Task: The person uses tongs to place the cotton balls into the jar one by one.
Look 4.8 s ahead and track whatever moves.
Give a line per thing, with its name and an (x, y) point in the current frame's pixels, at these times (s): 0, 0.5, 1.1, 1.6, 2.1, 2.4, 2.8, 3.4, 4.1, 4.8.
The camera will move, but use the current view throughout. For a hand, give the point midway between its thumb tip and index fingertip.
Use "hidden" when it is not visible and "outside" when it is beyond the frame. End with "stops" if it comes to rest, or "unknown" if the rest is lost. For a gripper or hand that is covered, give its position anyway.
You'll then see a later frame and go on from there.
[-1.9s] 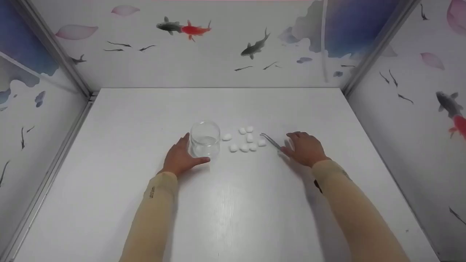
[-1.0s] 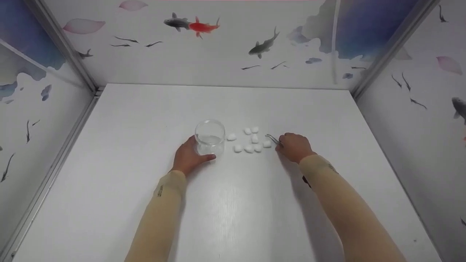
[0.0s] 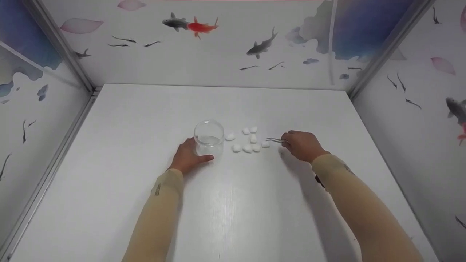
metal tweezers: (280, 140) (277, 145) (278, 138) (246, 124) (228, 132) (229, 131) (263, 132) (270, 147) (269, 148) (274, 139)
white cotton ball: (265, 144) (266, 145) (266, 137) (234, 122) (214, 133) (211, 152) stops
white cotton ball: (256, 148) (256, 148) (256, 148) (256, 148) (256, 148) (256, 148) (256, 148) (256, 148) (256, 148) (262, 138)
right hand: (285, 145) (283, 148) (285, 141) (254, 127) (237, 134) (238, 133) (270, 135) (277, 149) (276, 150) (281, 141)

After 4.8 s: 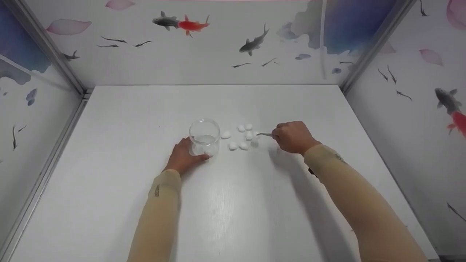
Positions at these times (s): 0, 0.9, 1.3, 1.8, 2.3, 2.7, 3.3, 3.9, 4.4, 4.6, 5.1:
metal tweezers: (269, 135) (229, 125) (227, 128) (245, 125) (262, 141) (258, 143) (255, 145) (260, 139) (261, 133) (260, 129) (240, 118)
white cotton ball: (257, 135) (214, 125) (214, 147) stops
white cotton ball: (243, 146) (243, 146) (243, 146) (243, 146) (243, 146) (243, 146) (243, 145) (248, 138) (248, 133) (247, 128) (226, 117)
right hand: (276, 136) (238, 127) (236, 130) (254, 129) (269, 145) (265, 146) (263, 148) (267, 141) (269, 136) (267, 132) (248, 120)

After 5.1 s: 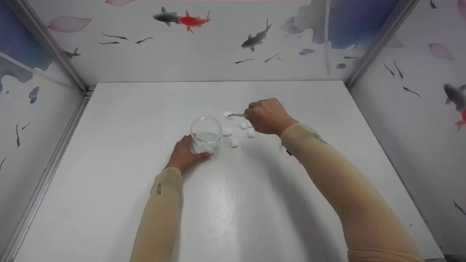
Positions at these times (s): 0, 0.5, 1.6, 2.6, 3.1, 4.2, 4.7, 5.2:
metal tweezers: (242, 115) (227, 123) (250, 125) (248, 142) (247, 144) (256, 130) (253, 124) (235, 119)
white cotton ball: (228, 115) (213, 123) hidden hidden hidden hidden hidden hidden
white cotton ball: (234, 143) (234, 143) (234, 143) (234, 143) (234, 143) (243, 130) (239, 124) (222, 119)
right hand: (250, 118) (235, 124) (258, 129) (255, 145) (255, 146) (264, 133) (261, 126) (246, 120)

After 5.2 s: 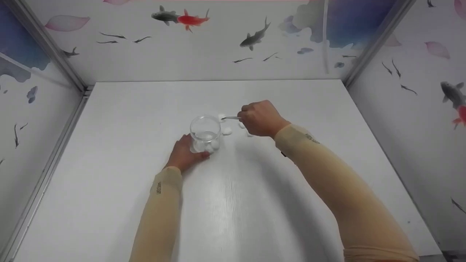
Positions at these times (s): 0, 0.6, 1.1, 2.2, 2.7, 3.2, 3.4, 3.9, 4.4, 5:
metal tweezers: (234, 118) (227, 123) (231, 121) (265, 130) (262, 130) (260, 133) (260, 134) (261, 131) (257, 123) (231, 117)
white cotton ball: (221, 118) (214, 124) hidden hidden hidden hidden hidden hidden hidden hidden
white cotton ball: (249, 135) (249, 135) (249, 135) (249, 135) (249, 135) (249, 133) (248, 133) (249, 129) (245, 120) (219, 116)
right hand: (245, 119) (237, 125) (241, 123) (273, 133) (270, 132) (269, 135) (267, 136) (269, 133) (266, 125) (241, 118)

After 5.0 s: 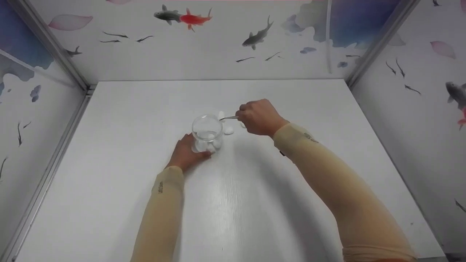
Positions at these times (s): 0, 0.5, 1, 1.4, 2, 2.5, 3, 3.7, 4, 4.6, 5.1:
metal tweezers: (233, 117) (227, 124) (228, 124) (232, 121) (256, 120) (252, 123) (244, 126) (241, 129) (240, 128) (248, 123) (249, 117)
white cotton ball: (221, 116) (214, 124) hidden hidden hidden hidden hidden hidden hidden hidden hidden
white cotton ball: (229, 130) (229, 130) (229, 130) (229, 130) (229, 130) (229, 130) (229, 130) (228, 131) (228, 130) (237, 124) (237, 118)
right hand: (243, 118) (237, 124) (238, 124) (242, 122) (264, 122) (261, 125) (252, 128) (249, 130) (249, 130) (259, 125) (259, 119)

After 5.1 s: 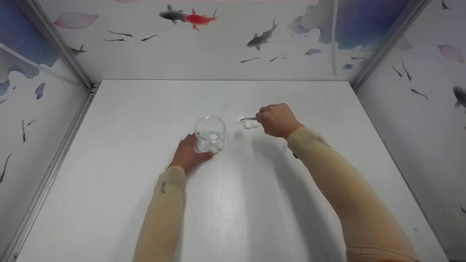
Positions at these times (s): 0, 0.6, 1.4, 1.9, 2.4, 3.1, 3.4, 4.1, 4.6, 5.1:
metal tweezers: (253, 119) (234, 119) (232, 123) (233, 122) (256, 120) (266, 124) (263, 124) (259, 125) (261, 123) (259, 121)
white cotton ball: (240, 119) (220, 121) hidden hidden hidden hidden hidden hidden hidden hidden
right hand: (263, 121) (244, 120) (242, 124) (244, 124) (265, 122) (274, 127) (270, 127) stops

